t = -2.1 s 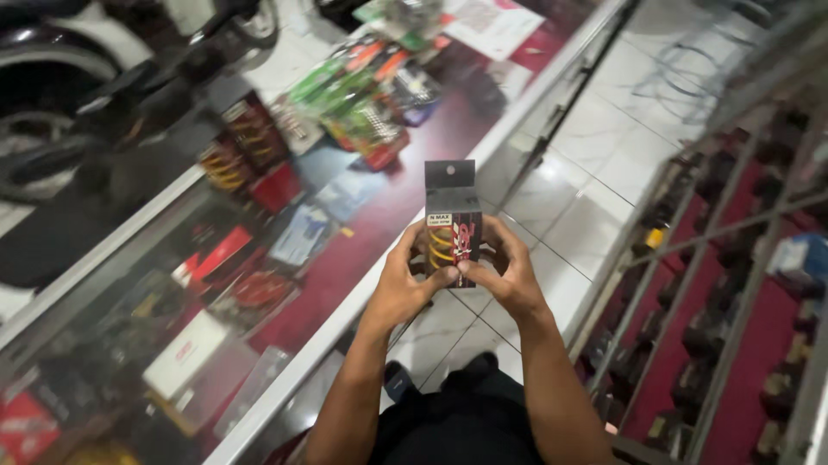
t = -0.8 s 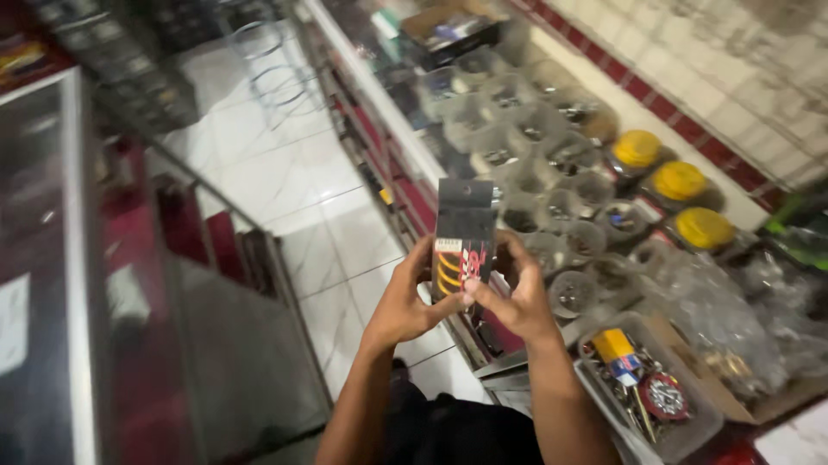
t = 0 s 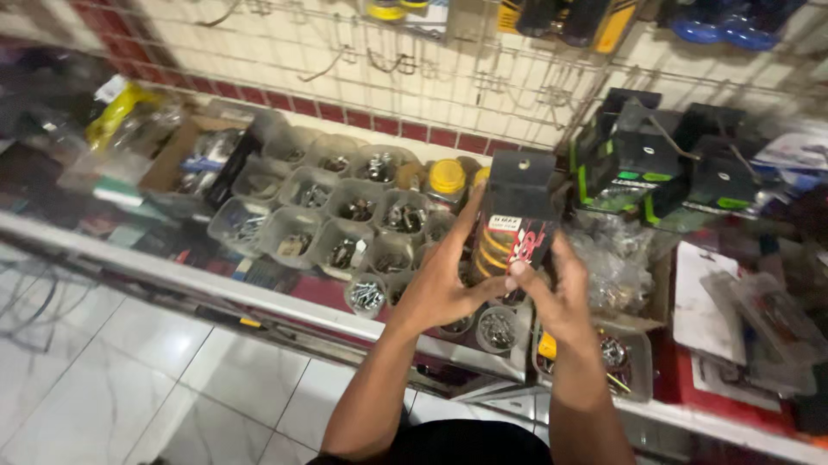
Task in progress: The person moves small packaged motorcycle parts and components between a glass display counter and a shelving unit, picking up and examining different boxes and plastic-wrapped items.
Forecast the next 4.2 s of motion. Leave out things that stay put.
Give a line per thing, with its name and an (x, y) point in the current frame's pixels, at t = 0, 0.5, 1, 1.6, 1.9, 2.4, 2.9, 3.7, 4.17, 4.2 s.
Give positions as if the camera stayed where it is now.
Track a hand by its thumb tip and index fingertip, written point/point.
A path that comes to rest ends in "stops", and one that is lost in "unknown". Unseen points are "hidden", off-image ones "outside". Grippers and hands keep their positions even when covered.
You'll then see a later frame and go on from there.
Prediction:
black N MAX box with yellow spring picture: (514, 230) (557, 192) (567, 177) (550, 127) (547, 128) (561, 141) (561, 141) hidden hidden hidden
left hand: (519, 284)/(479, 178) (556, 246)/(528, 136) (567, 228)/(537, 131) (535, 170)/(522, 101) (529, 168)/(516, 104) (524, 205)/(507, 144) (483, 295)/(465, 241) outside outside outside
right hand: (515, 262)/(520, 227) (560, 226)/(570, 190) (564, 202)/(568, 173) (542, 154)/(564, 123) (540, 157)/(570, 134) (540, 215)/(582, 175) (494, 287)/(491, 251) outside outside outside

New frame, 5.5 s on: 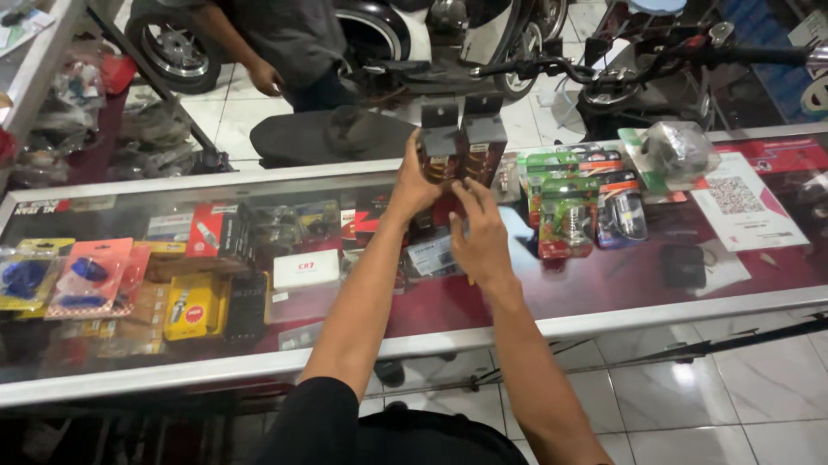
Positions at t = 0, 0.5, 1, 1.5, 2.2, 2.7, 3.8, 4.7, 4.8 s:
black N MAX box with yellow spring picture: (439, 150) (435, 201) (479, 297) (581, 407) outside outside hidden hidden hidden
left hand: (457, 180)/(417, 128) (437, 227)/(421, 187) (482, 334)/(466, 266) (565, 444)/(572, 367) outside outside unknown
right hand: (455, 215)/(456, 183) (444, 227)/(460, 180) (485, 334)/(512, 279) (558, 447)/(617, 401) outside outside unknown

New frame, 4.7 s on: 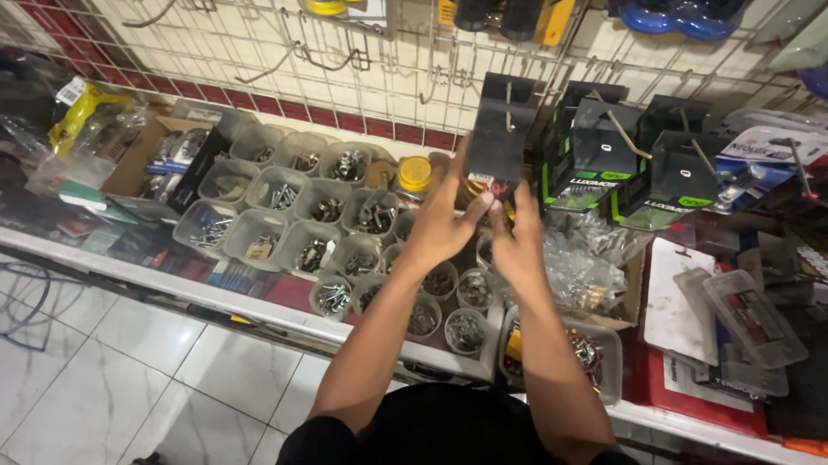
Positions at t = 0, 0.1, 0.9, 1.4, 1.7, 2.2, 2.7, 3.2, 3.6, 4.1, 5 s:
black N MAX box with yellow spring picture: (495, 165) (495, 167) (473, 161) stops
left hand: (488, 200)/(463, 135) (487, 197)/(463, 136) (438, 288)/(403, 244) outside outside outside outside unknown
right hand: (495, 205)/(515, 169) (495, 202)/(514, 173) (464, 296)/(475, 253) outside outside outside outside unknown

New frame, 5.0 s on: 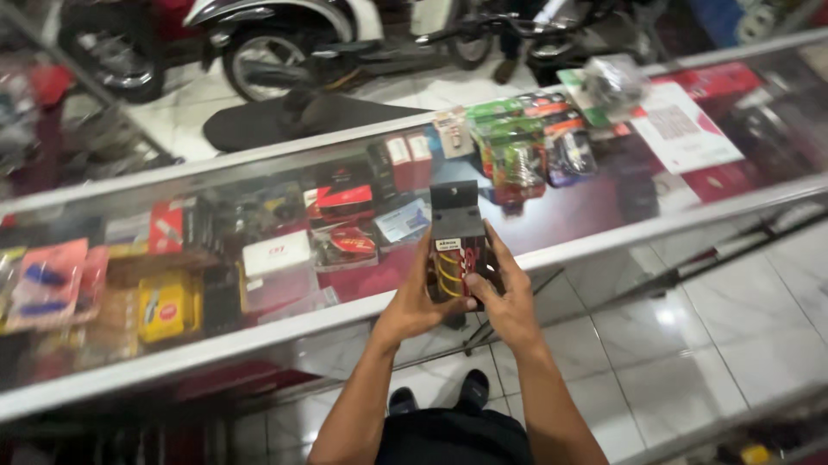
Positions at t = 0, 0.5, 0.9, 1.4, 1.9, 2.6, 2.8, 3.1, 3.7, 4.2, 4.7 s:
black AEROX box with yellow spring picture: (457, 251) (582, 345) (694, 428) outside outside hidden hidden hidden hidden hidden hidden
left hand: (474, 307)/(436, 223) (578, 414)/(577, 308) outside/(701, 383) outside outside unknown
right hand: (467, 276)/(486, 222) (584, 381)/(633, 331) outside/(788, 440) outside outside unknown

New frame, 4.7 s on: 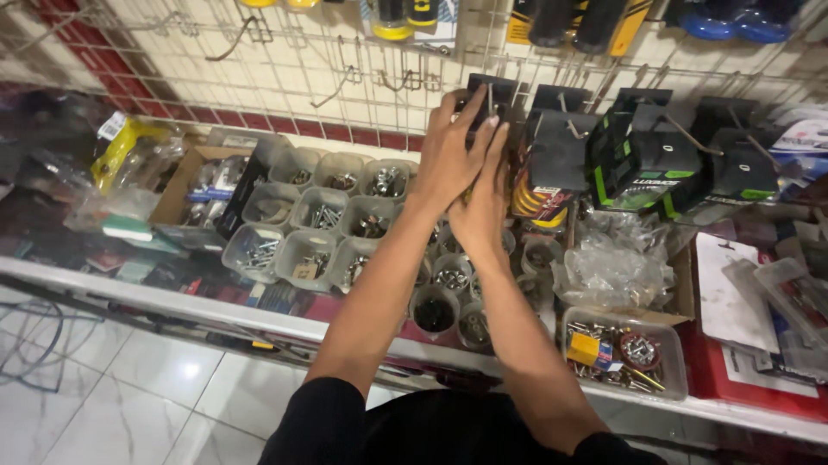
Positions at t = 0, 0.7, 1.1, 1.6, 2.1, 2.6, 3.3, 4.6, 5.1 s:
left hand: (494, 123)/(483, 85) (464, 196)/(442, 145) (422, 343)/(393, 315) outside outside unknown
right hand: (452, 180)/(509, 127) (433, 227)/(492, 171) (427, 349)/(412, 298) outside outside unknown

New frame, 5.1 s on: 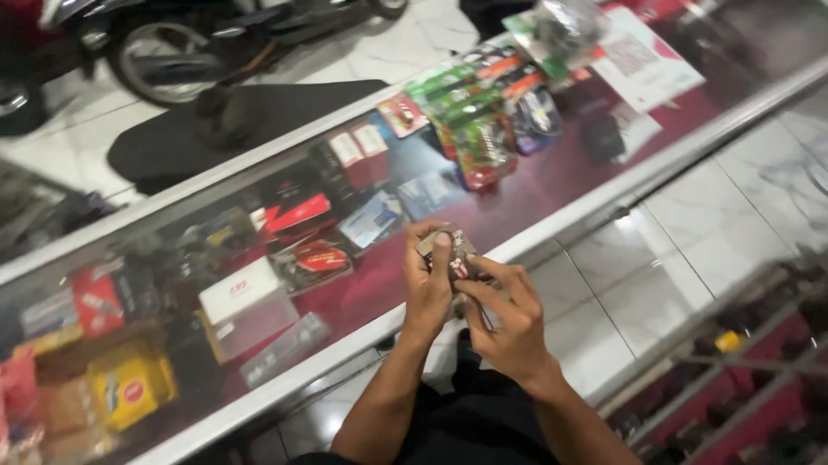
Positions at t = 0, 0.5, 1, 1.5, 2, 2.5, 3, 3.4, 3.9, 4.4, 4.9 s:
small clear blister pack with metal part: (449, 254) (613, 316) outside outside outside hidden hidden hidden hidden hidden hidden
left hand: (443, 236)/(444, 227) (641, 293)/(638, 290) outside outside outside unknown
right hand: (466, 294)/(460, 277) (668, 315)/(680, 300) outside outside outside unknown

